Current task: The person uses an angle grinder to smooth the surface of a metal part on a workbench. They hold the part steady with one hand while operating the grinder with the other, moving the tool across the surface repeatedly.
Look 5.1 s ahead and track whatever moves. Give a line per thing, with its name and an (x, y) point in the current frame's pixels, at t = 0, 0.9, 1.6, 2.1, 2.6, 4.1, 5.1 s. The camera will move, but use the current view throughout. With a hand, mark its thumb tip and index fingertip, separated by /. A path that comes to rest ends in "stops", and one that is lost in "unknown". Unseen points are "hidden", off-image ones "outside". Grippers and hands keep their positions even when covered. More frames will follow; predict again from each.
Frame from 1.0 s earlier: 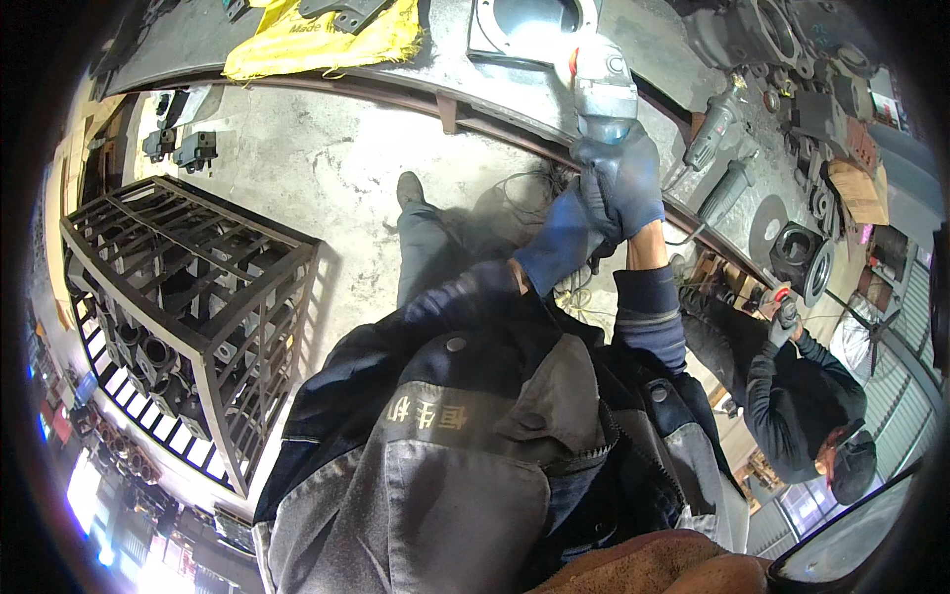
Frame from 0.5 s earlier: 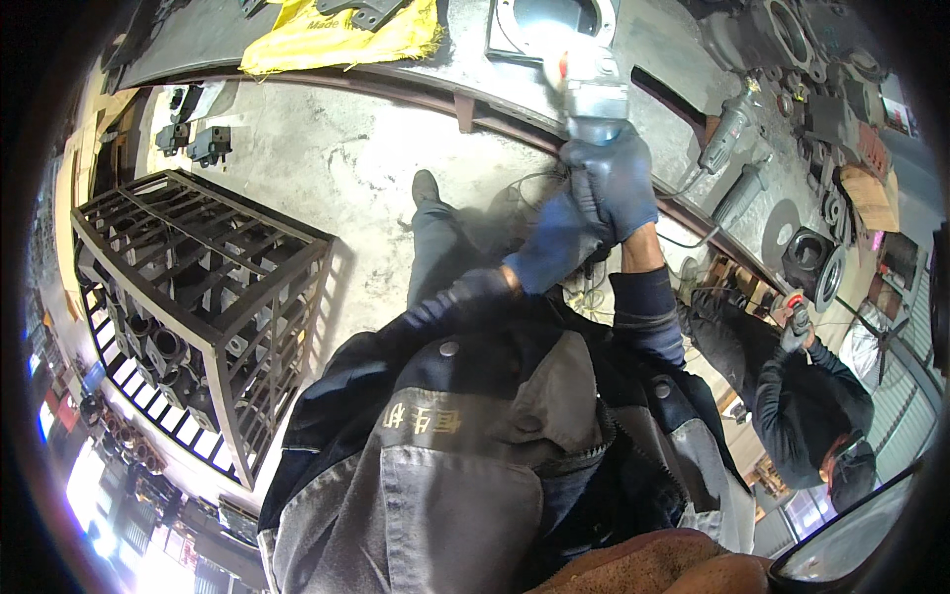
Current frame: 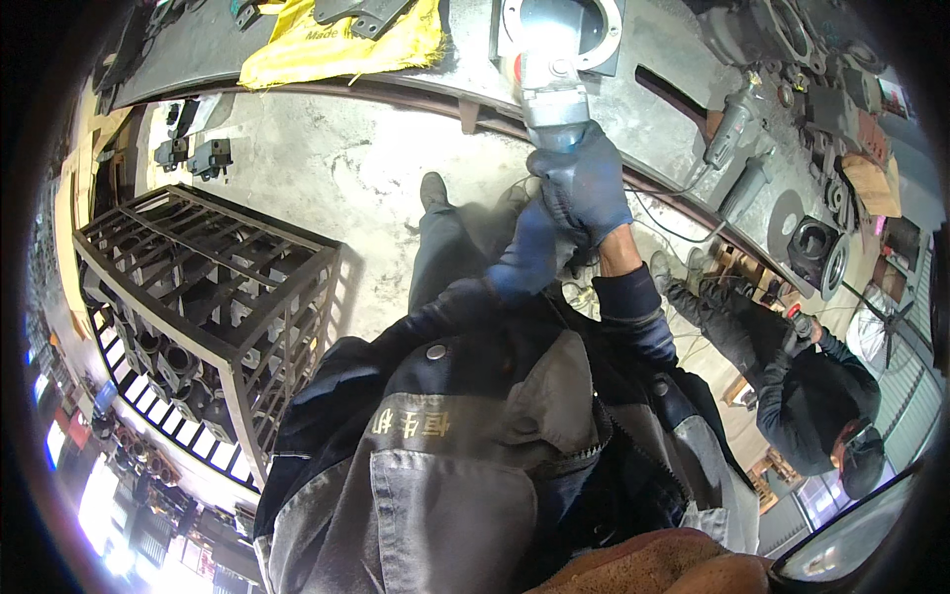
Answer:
angle grinder with red wire brush wheel: (557, 122) (563, 129) (534, 118) (598, 120) (608, 102) (552, 53) (574, 96)
left hand: (580, 205)/(586, 184) (550, 226)/(545, 201) (518, 217)/(511, 182) (570, 205)/(559, 172) (601, 199)/(585, 159) (554, 167)/(537, 132) (568, 192)/(562, 155)
right hand: (537, 156)/(568, 135) (522, 145)/(544, 140) (493, 140)/(517, 124) (563, 134)/(579, 122) (576, 113)/(593, 106) (517, 79)/(529, 65) (546, 110)/(564, 105)

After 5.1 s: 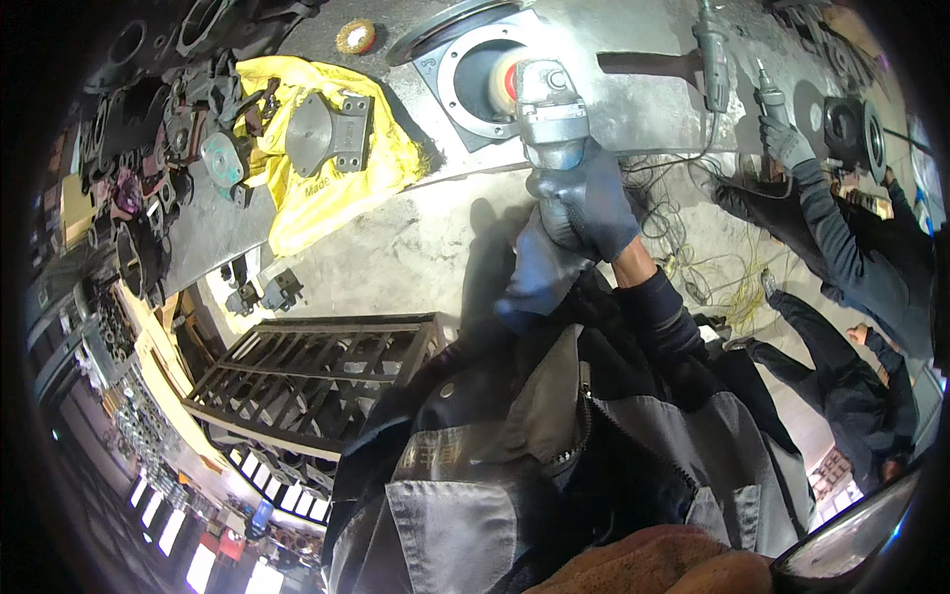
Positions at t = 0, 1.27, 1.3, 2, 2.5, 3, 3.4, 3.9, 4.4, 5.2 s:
angle grinder with red wire brush wheel: (555, 141) (561, 170) (559, 176) (502, 178) (500, 170) (448, 139) (496, 174) (530, 181) (484, 181) (553, 183)
left hand: (595, 233)/(575, 197) (578, 265)/(556, 230) (574, 266)/(553, 231) (501, 253)/(517, 236) (499, 244)/(514, 230) (481, 244)/(490, 228) (509, 260)/(516, 243) (518, 272)/(530, 244) (514, 260)/(513, 240) (530, 259)/(533, 251)
right hand: (537, 179)/(551, 155) (538, 200)/(540, 186) (533, 206)/(537, 191) (473, 222)/(481, 199) (468, 206)/(478, 191) (440, 169)/(468, 154) (473, 214)/(511, 191) (502, 219)/(518, 197) (468, 221)/(495, 194) (525, 212)/(544, 191)

